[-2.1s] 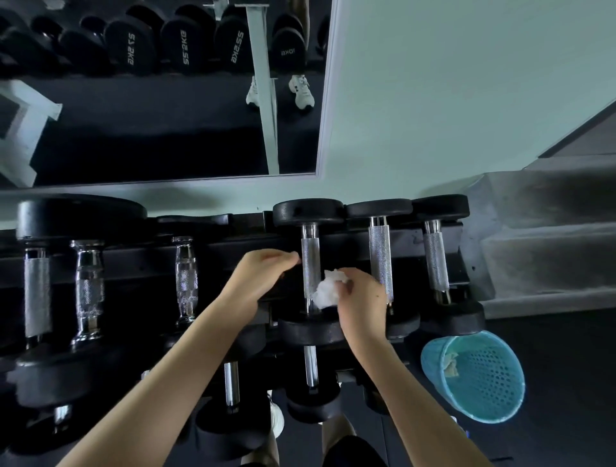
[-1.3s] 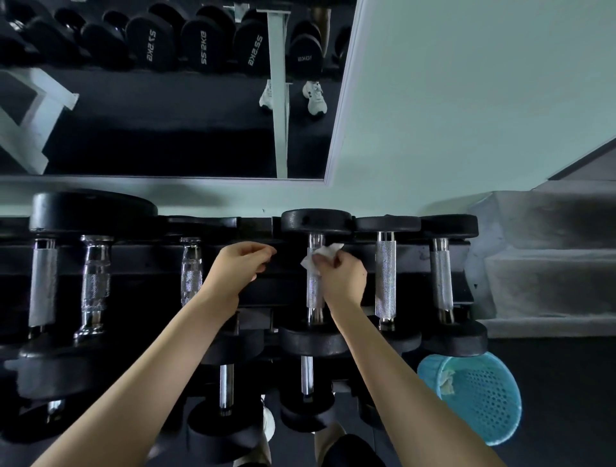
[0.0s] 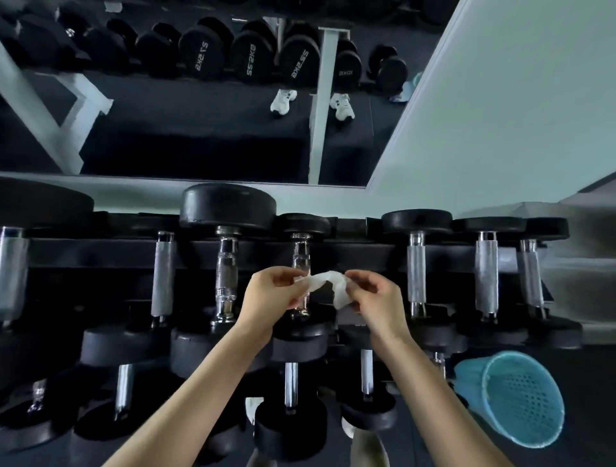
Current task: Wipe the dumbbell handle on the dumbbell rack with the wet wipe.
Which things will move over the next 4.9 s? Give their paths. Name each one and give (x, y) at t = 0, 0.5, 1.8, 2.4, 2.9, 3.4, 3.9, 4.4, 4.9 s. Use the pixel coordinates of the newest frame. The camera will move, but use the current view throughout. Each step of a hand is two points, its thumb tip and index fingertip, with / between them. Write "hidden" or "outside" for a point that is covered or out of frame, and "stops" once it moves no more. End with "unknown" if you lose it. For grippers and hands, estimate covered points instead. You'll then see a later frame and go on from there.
white wet wipe: (329, 283) (314, 264) (306, 285) (304, 272) (300, 268) (309, 262) (311, 286) (310, 296) (311, 295)
left hand: (308, 283)/(307, 277) (302, 272)/(301, 280) (311, 232)/(322, 206) stops
right hand: (347, 280)/(344, 272) (309, 260)/(305, 280) (306, 285)/(305, 285) (304, 268)/(309, 260) (303, 259)/(307, 254) (307, 269)/(306, 260) (310, 283)/(304, 271) (313, 291)/(304, 293) (313, 289)/(307, 279)

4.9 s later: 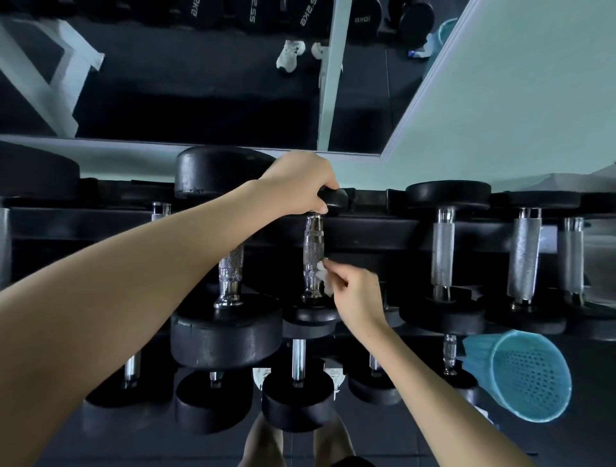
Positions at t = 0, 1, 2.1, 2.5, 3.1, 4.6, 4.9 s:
white wet wipe: (324, 276) (310, 246) (313, 244) (305, 236) (308, 235) (309, 281) (308, 284)
left hand: (327, 206)/(337, 176) (327, 204)/(338, 175) (314, 238)/(314, 249) (308, 239)/(313, 246) (311, 225)/(313, 233) (322, 285)/(301, 284) (319, 280)/(315, 276)
right hand: (326, 270)/(320, 259) (310, 246)/(302, 235) (319, 247)/(322, 246) (316, 253)/(306, 251) (315, 240)/(321, 242) (316, 258)/(310, 255) (313, 272)/(316, 260)

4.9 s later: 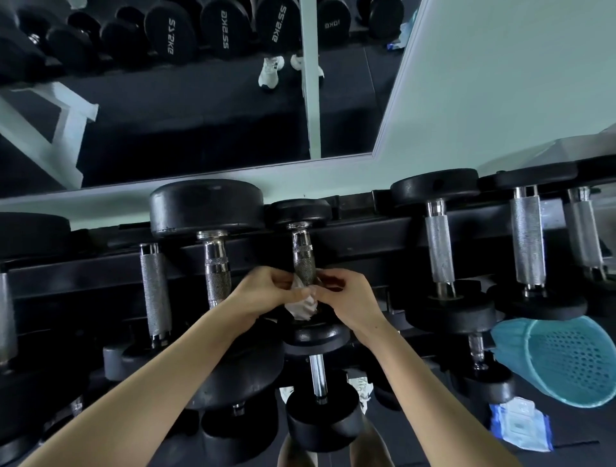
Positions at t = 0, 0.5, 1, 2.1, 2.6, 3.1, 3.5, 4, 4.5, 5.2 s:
white wet wipe: (303, 301) (294, 305) (303, 303) (281, 291) (220, 268) (224, 267) (221, 267) (225, 297) (237, 279) (213, 252)
left hand: (313, 295)/(309, 292) (312, 296)/(301, 298) (313, 307)/(302, 306) (186, 269)/(193, 270) (157, 218)/(160, 179) (186, 227)/(195, 178) (186, 228)/(194, 180) (185, 229)/(193, 184) stops
right hand: (307, 288)/(310, 274) (299, 306)/(300, 289) (343, 277)/(338, 257) (289, 275)/(273, 265) (215, 283)/(215, 260) (234, 284)/(222, 295) (225, 272)/(231, 300) (221, 304)/(221, 297) (237, 275)/(234, 266) (222, 243)/(219, 240)

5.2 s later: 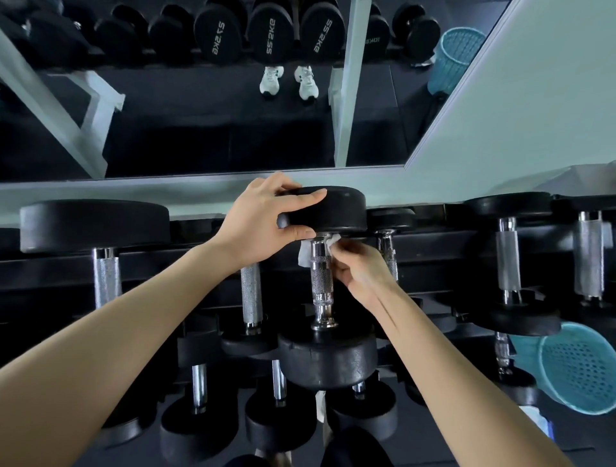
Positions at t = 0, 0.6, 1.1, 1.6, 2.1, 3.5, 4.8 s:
white wet wipe: (316, 250) (333, 276) (341, 306) (302, 285) (318, 287) (319, 255) (330, 305)
left hand: (309, 232)/(321, 191) (311, 231)/(321, 189) (313, 229)/(323, 189) (300, 276)/(296, 276) (313, 278)/(304, 290) (319, 242)/(320, 249) (340, 310)/(319, 315)
right hand: (325, 243)/(322, 240) (326, 279)/(329, 272) (343, 304)/(339, 293) (309, 285)/(309, 284) (325, 280)/(323, 284) (333, 279)/(329, 276) (350, 278)/(343, 273)

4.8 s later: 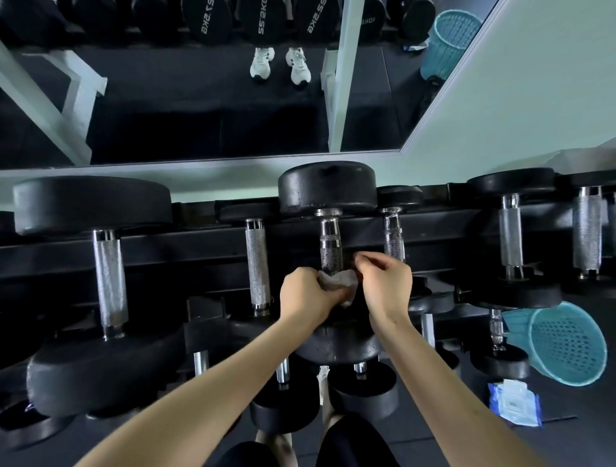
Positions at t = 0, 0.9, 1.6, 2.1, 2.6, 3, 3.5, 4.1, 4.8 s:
white wet wipe: (340, 284) (325, 236) (323, 228) (328, 245) (321, 283) (291, 282) (259, 254) (244, 249) (246, 264)
left hand: (350, 289)/(330, 294) (331, 230)/(325, 231) (327, 216)/(325, 230) (342, 250)/(324, 265) (327, 295)/(307, 297) (317, 302)/(294, 296) (208, 279)/(206, 272) (241, 203)/(247, 191) (248, 208)/(251, 199)
right hand: (360, 256)/(352, 251) (362, 260)/(355, 256) (359, 259)/(350, 255) (356, 261)/(346, 259) (361, 253)/(354, 247) (292, 283)/(284, 255) (273, 256)/(271, 248) (252, 236)/(261, 227) (256, 248)/(261, 249)

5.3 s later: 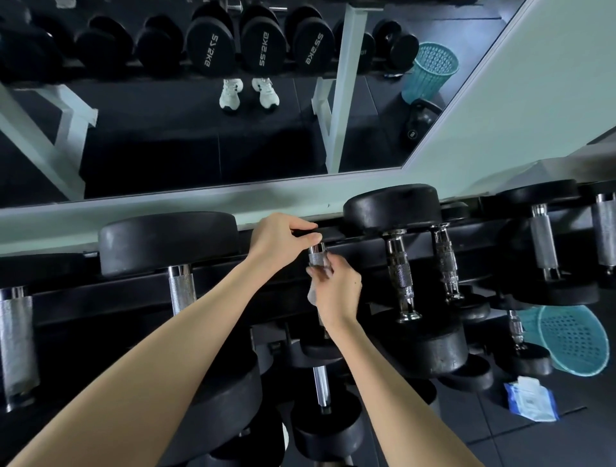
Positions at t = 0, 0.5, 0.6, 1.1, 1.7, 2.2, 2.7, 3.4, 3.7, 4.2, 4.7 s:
white wet wipe: (319, 277) (355, 262) (336, 272) (321, 290) (315, 262) (326, 309) (312, 297) (312, 259) (313, 260) (319, 298) (322, 303)
left hand: (319, 233)/(317, 224) (319, 231)/(316, 222) (318, 232)/(316, 222) (318, 231)/(316, 222) (319, 231)/(316, 220) (319, 231)/(316, 221) (292, 275)/(297, 268) (311, 254)/(316, 259) (314, 257)/(318, 261) (321, 294)/(321, 312) (324, 299)/(315, 313)
right hand: (316, 267)/(317, 263) (346, 264)/(354, 263) (325, 271)/(331, 271) (326, 279)/(324, 278) (330, 247)/(326, 261) (328, 304)/(332, 304) (307, 285)/(307, 285) (319, 254)/(323, 255) (324, 262)/(326, 262) (329, 294)/(333, 299) (319, 305)/(326, 290)

